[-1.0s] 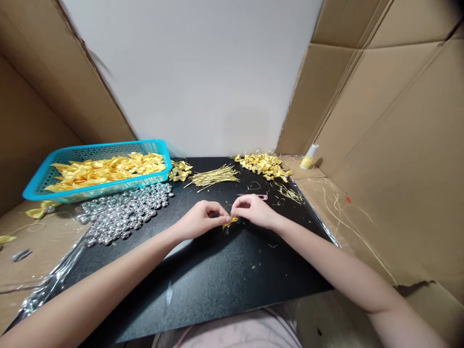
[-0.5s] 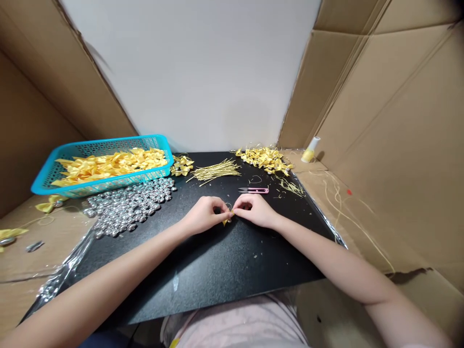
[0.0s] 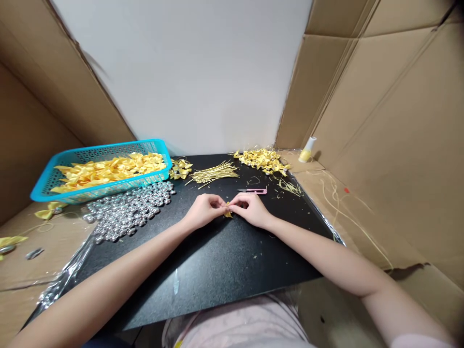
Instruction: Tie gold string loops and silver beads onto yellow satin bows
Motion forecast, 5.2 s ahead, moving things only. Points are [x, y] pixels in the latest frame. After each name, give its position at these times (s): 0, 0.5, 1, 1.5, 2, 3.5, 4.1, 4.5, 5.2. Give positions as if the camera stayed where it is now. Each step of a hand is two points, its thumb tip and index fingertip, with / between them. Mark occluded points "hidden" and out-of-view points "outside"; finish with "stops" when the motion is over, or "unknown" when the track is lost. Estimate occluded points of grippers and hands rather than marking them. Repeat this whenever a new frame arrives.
left hand: [232, 210]/[226, 212] [229, 206]/[225, 205] [229, 202]/[225, 199] [231, 203]/[225, 202] [233, 206]/[225, 200] [231, 203]/[222, 197] [230, 201]/[218, 195] [229, 206]/[223, 204] [221, 206]/[226, 207]

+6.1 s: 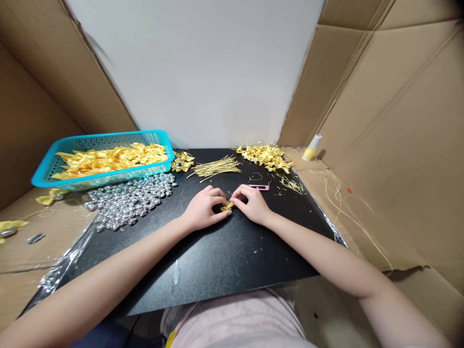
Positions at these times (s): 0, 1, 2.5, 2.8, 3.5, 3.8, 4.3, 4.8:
yellow satin bow with gold loop and silver bead: [227, 206] [227, 207] [229, 210] [232, 214] [230, 214] [232, 215] [233, 214] [232, 211]
left hand: [231, 213]/[228, 210] [227, 212]/[233, 207] [228, 214]/[224, 213] [222, 209]/[225, 215] [225, 214]/[223, 212] [232, 217]/[226, 218] [228, 212]/[229, 215] [227, 211]/[227, 212]
right hand: [232, 199]/[234, 203] [233, 198]/[234, 202] [234, 202]/[235, 204] [235, 203]/[237, 206] [234, 208]/[236, 210] stops

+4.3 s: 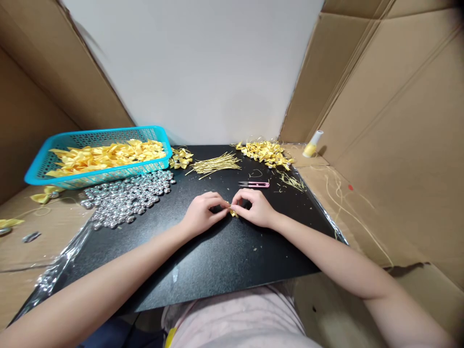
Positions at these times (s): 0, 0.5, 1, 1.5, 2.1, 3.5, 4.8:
right hand: [233, 207]/[235, 210] [232, 206]/[234, 210] [233, 201]/[235, 203] [233, 198]/[234, 201] [227, 199]/[234, 190] [231, 195]/[241, 188] [251, 185]/[251, 187]

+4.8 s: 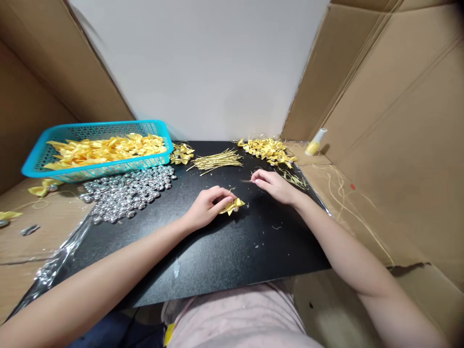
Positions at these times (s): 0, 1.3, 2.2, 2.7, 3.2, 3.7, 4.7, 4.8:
yellow satin bow with gold loop and silver bead: [233, 206] [231, 200] [226, 195] [228, 199] [228, 199] [230, 217] [237, 132] [240, 127]
pink thread snips: [254, 181] [243, 188] [252, 186] [245, 191] [244, 192] [249, 181] [271, 177] [271, 177]
left hand: [232, 199]/[234, 201] [231, 190]/[234, 191] [228, 185]/[228, 187] [231, 187]/[231, 189] [232, 187]/[231, 189] [220, 182]/[219, 181] [235, 141]/[213, 161] [233, 136]/[208, 159]
right hand: [253, 182]/[253, 184] [232, 197]/[232, 196] [245, 188]/[249, 196] [239, 194]/[243, 197] [238, 193]/[244, 198] [249, 184]/[249, 183] [247, 141]/[267, 159] [255, 137]/[275, 158]

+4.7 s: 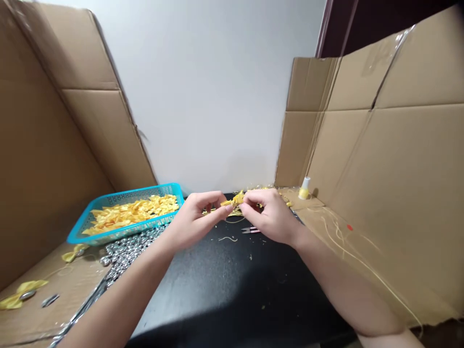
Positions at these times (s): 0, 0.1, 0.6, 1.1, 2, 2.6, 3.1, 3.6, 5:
yellow satin bow with gold loop and silver bead: [234, 202] [235, 201] [234, 209] [234, 207] [234, 213] [237, 210] [237, 215] [236, 214] [231, 200]
left hand: [234, 206]/[220, 221] [231, 205]/[216, 220] [236, 217]/[220, 232] [230, 203]/[226, 221] [234, 218]/[226, 228] [234, 208]/[223, 223] [232, 214]/[225, 232] [234, 212]/[226, 226] [230, 201]/[225, 212]
right hand: [242, 204]/[256, 216] [245, 203]/[259, 217] [238, 215]/[256, 223] [241, 207]/[248, 220] [235, 216]/[244, 223] [241, 210]/[244, 217] [246, 207]/[253, 218] [243, 210]/[247, 217] [229, 211]/[230, 201]

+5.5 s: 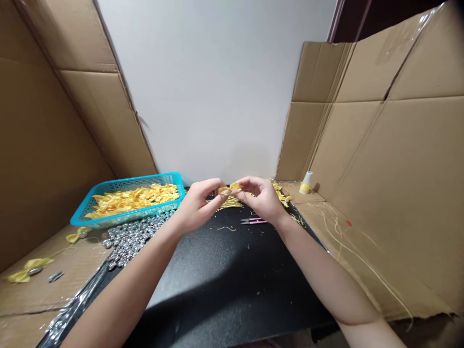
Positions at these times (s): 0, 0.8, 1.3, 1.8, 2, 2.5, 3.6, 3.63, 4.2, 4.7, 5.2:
yellow satin bow with gold loop and silver bead: [231, 189] [232, 183] [233, 187] [230, 200] [230, 234] [235, 253] [240, 261] stops
pink thread snips: [254, 220] [254, 220] [254, 220] [254, 220] [254, 219] [249, 215] [240, 239] stops
left hand: [229, 192]/[220, 202] [228, 185]/[227, 194] [229, 189]/[226, 200] [226, 199]/[222, 211] [227, 226]/[222, 241] [231, 243]/[225, 261] [237, 250]/[232, 265] stops
right hand: [230, 195]/[230, 189] [238, 182]/[236, 186] [238, 184]/[236, 191] [251, 208]/[251, 204] [258, 226]/[258, 220] [257, 220]/[257, 220] [248, 248]/[249, 255] stops

